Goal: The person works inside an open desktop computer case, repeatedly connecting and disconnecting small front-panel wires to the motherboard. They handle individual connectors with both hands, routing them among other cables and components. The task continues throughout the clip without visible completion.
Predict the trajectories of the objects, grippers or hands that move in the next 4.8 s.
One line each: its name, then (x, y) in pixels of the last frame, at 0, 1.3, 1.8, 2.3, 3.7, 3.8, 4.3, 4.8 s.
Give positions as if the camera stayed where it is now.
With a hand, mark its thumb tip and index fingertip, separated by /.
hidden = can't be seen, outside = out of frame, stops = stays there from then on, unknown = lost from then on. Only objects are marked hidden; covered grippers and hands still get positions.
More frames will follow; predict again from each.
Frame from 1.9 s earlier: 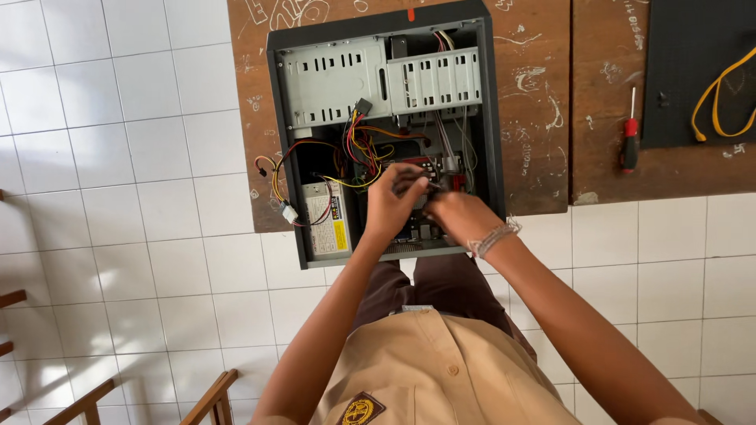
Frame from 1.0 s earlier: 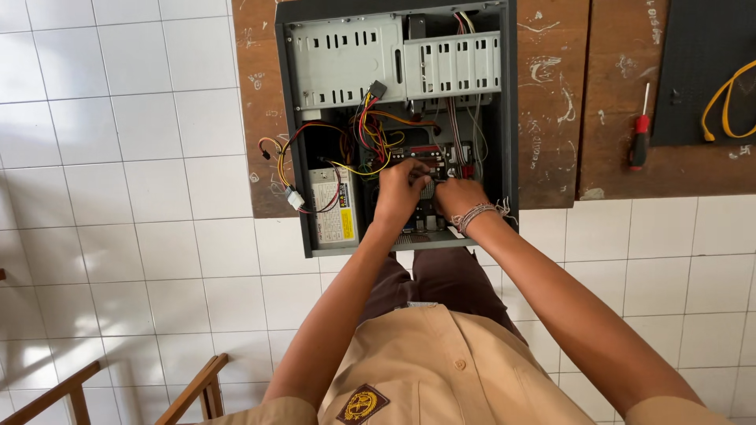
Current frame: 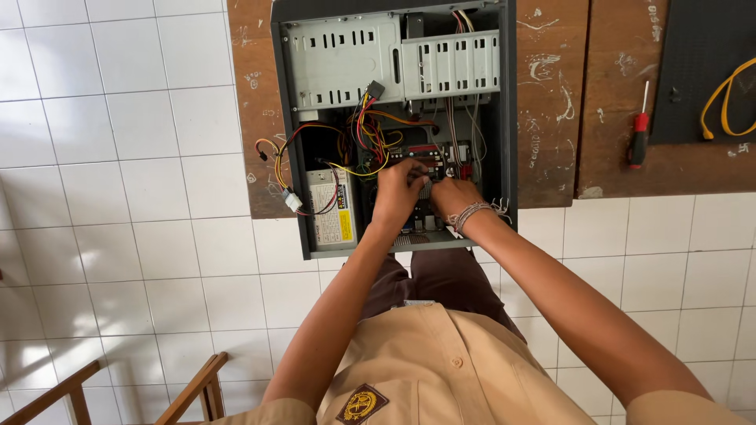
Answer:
bundle of thin front-panel wires: (455, 144) (456, 145) (456, 143) (459, 142) (459, 146) (459, 147) (446, 164) (439, 158)
left hand: (426, 176)/(426, 168) (426, 177)/(426, 170) (428, 177)/(428, 169) (429, 177)/(429, 170) (434, 183)/(435, 166) (435, 192)/(443, 170) (430, 203)/(432, 190) (426, 215)/(427, 209)
right hand: (440, 200)/(444, 204) (441, 205)/(444, 206) (445, 201)/(444, 203) (445, 199)/(446, 204) (500, 154)/(486, 148) (519, 153)/(504, 144) (511, 170)/(494, 158) (446, 193)/(434, 178)

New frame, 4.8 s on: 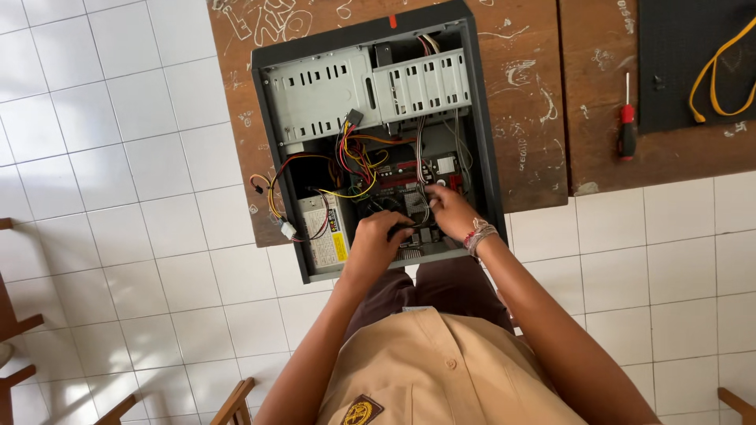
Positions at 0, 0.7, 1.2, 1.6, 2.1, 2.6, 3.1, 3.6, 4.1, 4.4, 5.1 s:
bundle of thin front-panel wires: (421, 171) (408, 165) (403, 166) (410, 164) (410, 164) (411, 167) (409, 165) (419, 157) (421, 161) stops
left hand: (412, 228)/(412, 221) (418, 193)/(427, 192) (419, 191)/(422, 193) (415, 185)/(420, 179) (410, 186)/(418, 178) (407, 189)/(423, 192) (412, 181)/(425, 175) (438, 180)/(439, 179) (430, 188)/(441, 186) (433, 189)/(443, 187) (440, 191)/(442, 189)
right hand: (433, 203)/(421, 190) (440, 214)/(430, 188) (537, 157)/(533, 143) (519, 164)/(512, 153) (515, 163)/(509, 156) (494, 170)/(485, 164) (511, 167)/(498, 162) (517, 165)/(505, 160) stops

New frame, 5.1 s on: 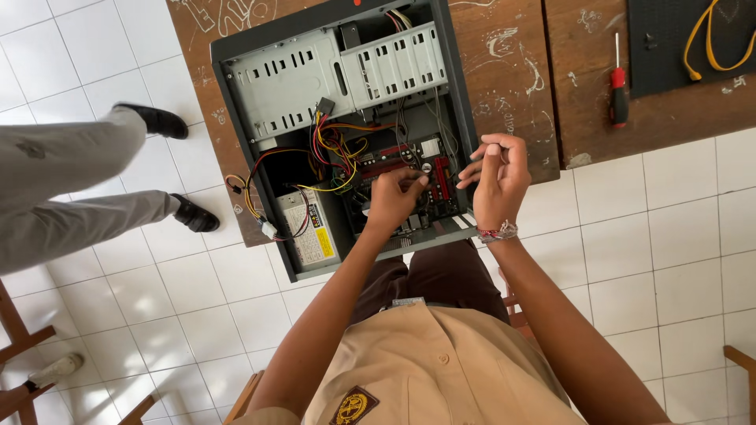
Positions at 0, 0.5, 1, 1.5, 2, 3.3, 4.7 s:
left hand: (424, 176)/(426, 174) (427, 182)/(426, 173) (428, 183)/(425, 171) (409, 178)/(419, 173) (407, 179)/(419, 174) (423, 176)/(426, 173) (409, 179)/(425, 164)
right hand: (497, 146)/(484, 141) (498, 146)/(485, 141) (497, 145)/(485, 140) (498, 146)/(484, 141) (496, 146)/(482, 141) (495, 146)/(483, 141) (421, 168)/(435, 162)

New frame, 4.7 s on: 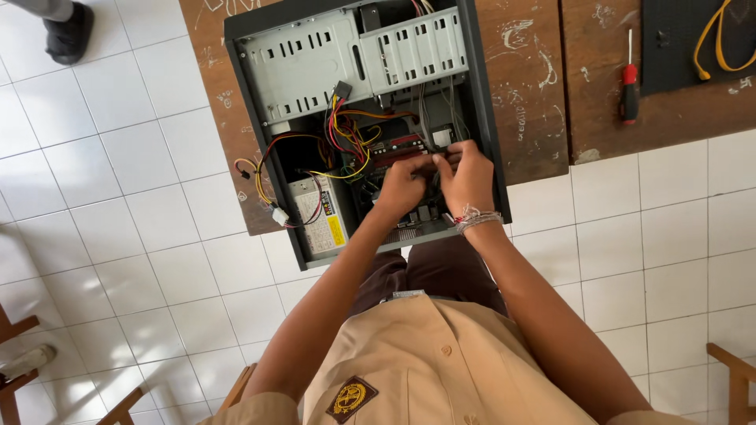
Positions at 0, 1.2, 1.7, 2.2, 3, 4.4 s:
bundle of thin front-panel wires: (426, 135) (415, 134) (399, 140) stops
left hand: (424, 168)/(441, 153) (411, 145)/(414, 146) (393, 153)/(401, 159) (393, 152)/(402, 158) stops
right hand: (437, 157)/(452, 151) (461, 184)/(466, 187) (448, 172)/(451, 174) (454, 171)/(455, 171) (447, 173)/(448, 172) (457, 173)/(459, 172)

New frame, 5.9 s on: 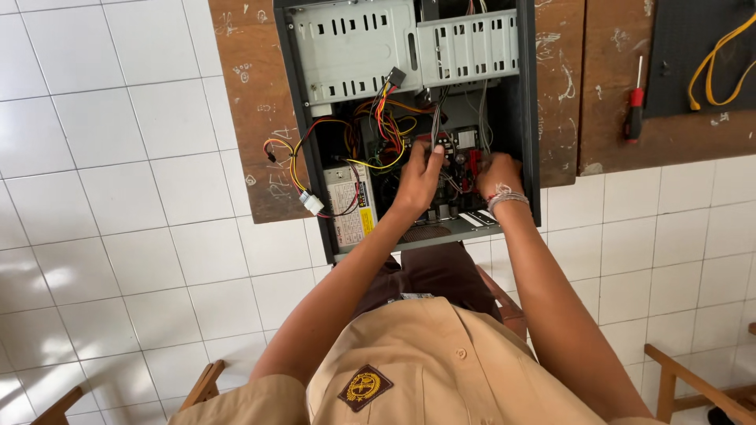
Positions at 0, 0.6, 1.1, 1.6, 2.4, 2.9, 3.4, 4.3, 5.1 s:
bundle of thin front-panel wires: (433, 135) (438, 137) (437, 136) (438, 140) (443, 139) (452, 135) (448, 139) (439, 136) (460, 140)
left hand: (437, 148)/(439, 151) (439, 150)/(443, 155) (438, 148)/(441, 153) (445, 154)/(440, 154) (437, 173)/(438, 152) (464, 165)/(448, 156) (478, 164)/(457, 162) (456, 163)/(436, 152) (456, 195)/(465, 189)
right hand: (480, 172)/(482, 171) (481, 183)/(485, 176) (479, 183)/(479, 176) (480, 182)/(482, 181) (538, 183)/(521, 175) (514, 213)/(501, 208) (507, 213)/(496, 212) (505, 214)/(497, 212) (496, 212)/(489, 209)

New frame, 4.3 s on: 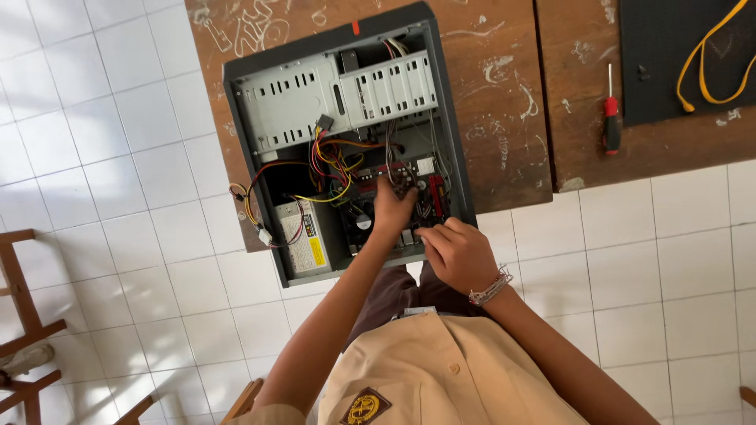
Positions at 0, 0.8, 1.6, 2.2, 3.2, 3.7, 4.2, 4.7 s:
bundle of thin front-panel wires: (390, 165) (395, 170) (395, 170) (407, 150) (421, 153) (407, 161) (400, 162) (397, 166)
left hand: (412, 188)/(395, 179) (381, 221)/(392, 215) (367, 238)/(376, 232) (442, 165)/(436, 169) (435, 171)/(433, 166) (420, 181)/(422, 171) (413, 181)/(418, 170) (412, 191)/(416, 176)
right hand: (424, 237)/(419, 235) (422, 236)/(415, 233) (398, 227)/(401, 226) (401, 246)/(424, 257) (403, 226)/(419, 240) (444, 201)/(439, 191) (417, 200)/(421, 195) (426, 185)/(428, 185)

